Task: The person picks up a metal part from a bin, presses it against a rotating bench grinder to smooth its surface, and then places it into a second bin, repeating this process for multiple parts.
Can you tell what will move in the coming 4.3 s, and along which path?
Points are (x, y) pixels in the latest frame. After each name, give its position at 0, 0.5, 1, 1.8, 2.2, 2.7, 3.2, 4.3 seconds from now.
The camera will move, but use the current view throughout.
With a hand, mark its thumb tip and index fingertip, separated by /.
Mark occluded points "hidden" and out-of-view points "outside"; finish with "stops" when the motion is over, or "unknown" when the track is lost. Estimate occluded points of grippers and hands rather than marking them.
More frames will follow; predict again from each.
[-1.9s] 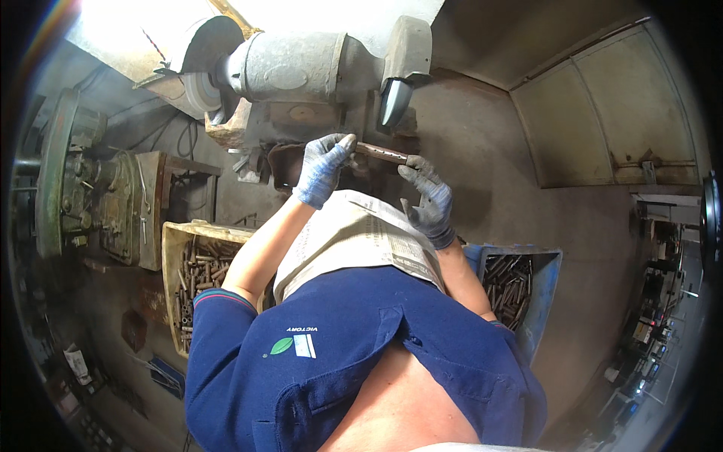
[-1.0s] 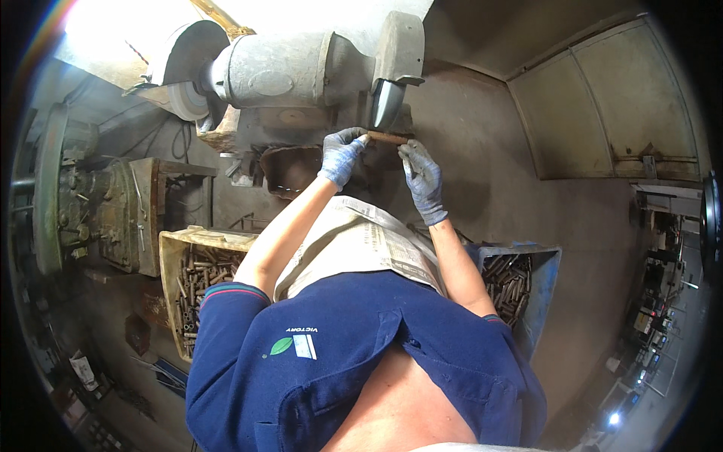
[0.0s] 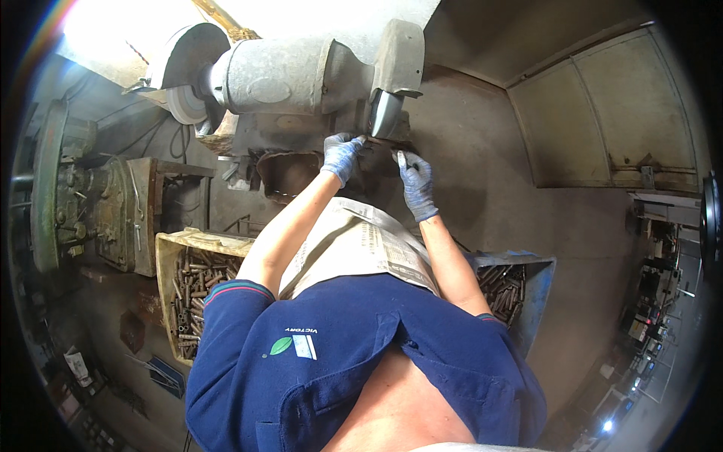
short metal tube with holes: (382, 142) (366, 142) (425, 190) hidden hidden hidden hidden hidden
left hand: (366, 136)/(366, 138) (346, 142)/(347, 139) (389, 179)/(393, 174) (349, 231)/(348, 225) (212, 267)/(210, 262) (223, 270)/(224, 266) (220, 271)/(218, 268) (342, 163)/(347, 164)
right hand: (397, 156)/(395, 155) (377, 168)/(381, 153) (416, 241)/(442, 210) (462, 285)/(465, 277) (425, 213)/(422, 210) (407, 211)/(405, 206) (418, 221)/(416, 215) (390, 186)/(385, 177)

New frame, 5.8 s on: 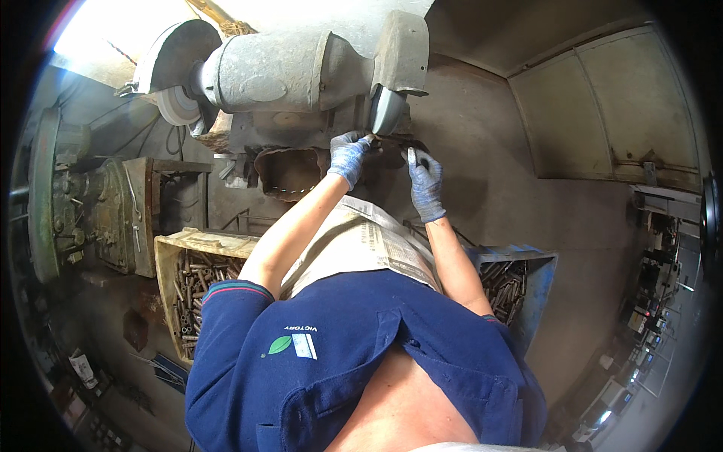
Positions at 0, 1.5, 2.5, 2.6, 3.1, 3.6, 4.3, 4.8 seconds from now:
short metal tube with holes: (391, 139) (376, 144) (388, 137) (387, 138) (357, 132) (395, 177) (380, 140) (364, 133)
left hand: (374, 135)/(375, 137) (356, 144)/(358, 142) (371, 134)/(373, 135) (370, 134)/(371, 134) (339, 134)/(341, 131) (362, 180)/(368, 166) (362, 140)/(365, 140) (345, 131)/(347, 132)
right hand: (407, 155)/(403, 153) (394, 168)/(393, 158) (406, 150)/(401, 156) (407, 150)/(401, 155) (382, 150)/(375, 143) (406, 222)/(413, 194) (401, 159)/(398, 152) (380, 148)/(379, 144)

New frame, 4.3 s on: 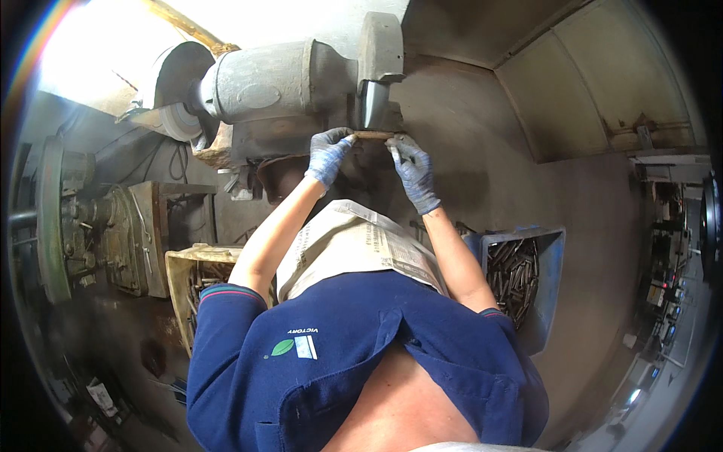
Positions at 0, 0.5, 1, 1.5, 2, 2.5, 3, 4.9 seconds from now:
short metal tube with holes: (373, 134) (357, 132) (378, 150) (490, 217) hidden hidden hidden hidden
left hand: (356, 137)/(358, 136) (340, 132)/(341, 133) (352, 154)/(355, 148) (368, 183)/(366, 185) (351, 212)/(344, 211) (205, 296)/(203, 291) (239, 284)/(238, 288) (364, 135)/(366, 133)
right hand: (395, 150)/(391, 144) (374, 143)/(373, 140) (386, 194)/(398, 163) (468, 248)/(491, 237) (484, 247)/(493, 244) (383, 199)/(380, 194) (378, 197)/(374, 192) (401, 150)/(397, 140)

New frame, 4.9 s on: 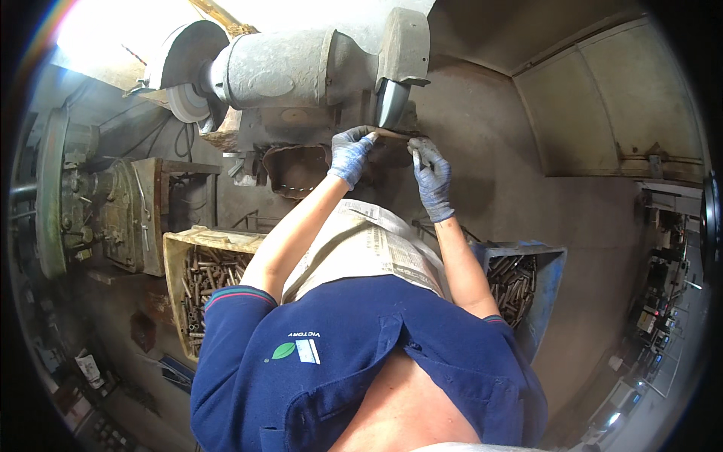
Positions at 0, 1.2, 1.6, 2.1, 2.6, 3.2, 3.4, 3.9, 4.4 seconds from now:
short metal tube with holes: (391, 133) (362, 128) (375, 154) (377, 162) (383, 140) (397, 135) (399, 136) (375, 131) (376, 130)
left hand: (377, 133)/(380, 131) (347, 126)/(350, 127) (344, 154)/(348, 151) (351, 150)/(354, 154) (361, 142)/(363, 139) (382, 136)/(384, 136) (382, 133)/(385, 133) (361, 130)/(363, 131) (362, 126)/(362, 128)
right hand: (413, 153)/(411, 143) (383, 144)/(381, 135) (389, 192)/(396, 165) (390, 212)/(397, 178) (403, 168)/(403, 154) (417, 156)/(415, 144) (418, 150)/(416, 144) (396, 146)/(394, 141) (394, 140)/(391, 146)

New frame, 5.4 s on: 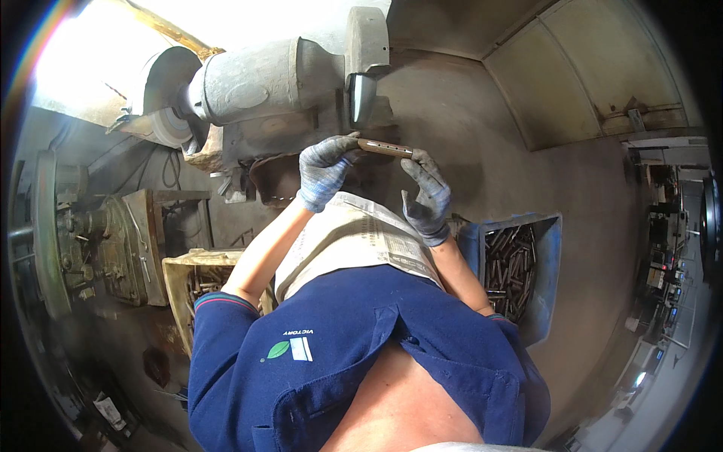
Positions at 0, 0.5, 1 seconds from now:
short metal tube with holes: (385, 148) (368, 128) (345, 128)
left hand: (357, 154)/(358, 140) (352, 130)/(354, 131) (330, 129)/(331, 128)
right hand: (400, 188)/(404, 163) (392, 140)/(387, 135) (366, 138)/(363, 133)

